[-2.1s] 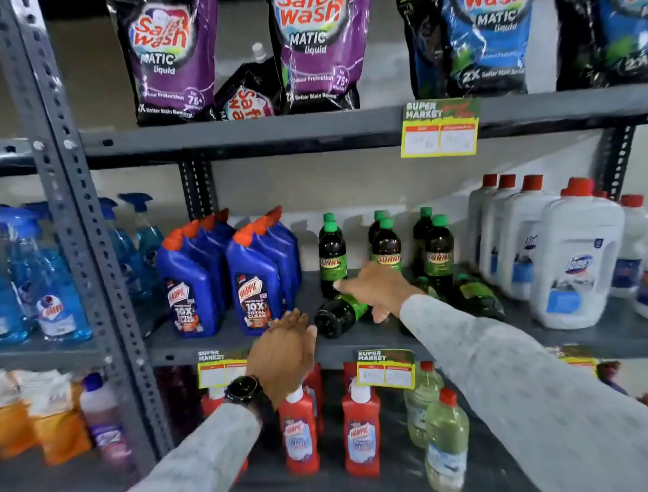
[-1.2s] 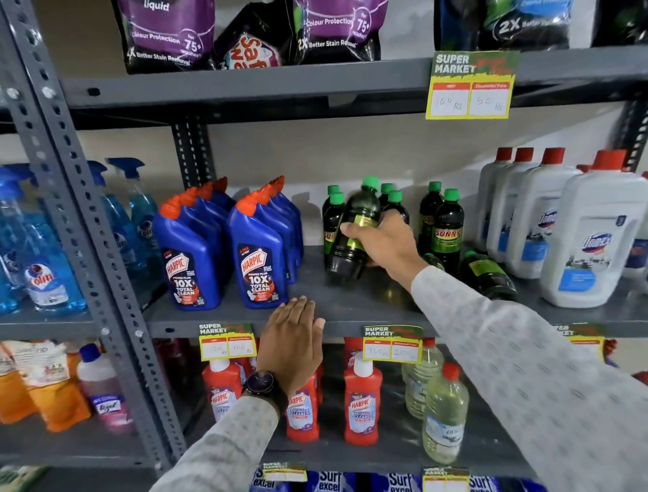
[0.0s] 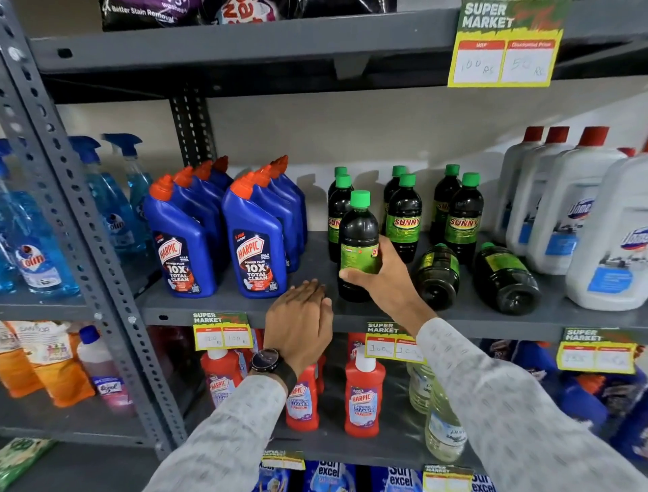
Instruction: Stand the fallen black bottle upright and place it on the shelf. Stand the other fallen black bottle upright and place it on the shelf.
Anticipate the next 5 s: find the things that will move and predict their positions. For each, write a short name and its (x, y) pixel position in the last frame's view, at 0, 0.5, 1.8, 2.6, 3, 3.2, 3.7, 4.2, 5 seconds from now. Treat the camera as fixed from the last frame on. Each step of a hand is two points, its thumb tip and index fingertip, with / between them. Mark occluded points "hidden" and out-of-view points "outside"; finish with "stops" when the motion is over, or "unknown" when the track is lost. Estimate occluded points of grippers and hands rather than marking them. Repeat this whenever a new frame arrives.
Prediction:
black bottle with green cap and label: (437, 277) (437, 277) (442, 279) (440, 231) (439, 246) (438, 245) (436, 246) (434, 246) (430, 246)
left hand: (327, 300)/(322, 292) (323, 300)/(322, 291) (334, 288)/(324, 279) (335, 289)/(325, 272) stops
right hand: (340, 275)/(362, 240) (345, 275)/(360, 242) (430, 230)/(446, 234) (421, 235)/(458, 221) (418, 255)/(458, 234) (422, 260)/(449, 230) (412, 268)/(430, 243) (416, 271)/(437, 234) (408, 277)/(441, 250)

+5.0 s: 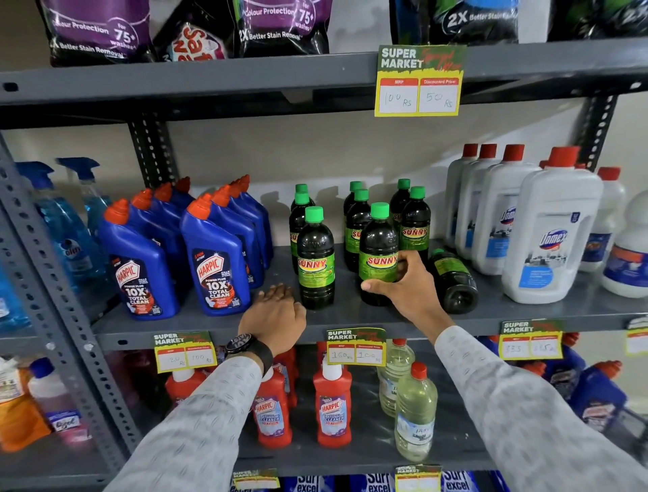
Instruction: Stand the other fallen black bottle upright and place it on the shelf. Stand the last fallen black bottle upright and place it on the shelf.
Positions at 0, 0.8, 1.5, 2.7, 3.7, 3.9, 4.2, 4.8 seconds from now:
black bottle with green cap and label: (316, 261) (316, 261) (316, 261) (316, 261) (301, 261) stops
black bottle with green cap and label: (453, 281) (457, 286) (433, 251) stops
left hand: (296, 302)/(288, 286) (299, 301)/(291, 287) (297, 300)/(291, 286) (296, 302)/(289, 286) (316, 297)/(298, 262) (310, 298)/(294, 261) (314, 297)/(296, 261) (301, 309)/(284, 290)
right hand: (363, 286)/(391, 259) (431, 269)/(457, 272) (415, 257)/(447, 246) (413, 277)/(446, 249) (361, 291)/(384, 262) (361, 292)/(383, 261) (360, 291)/(383, 260) (450, 268)/(467, 251)

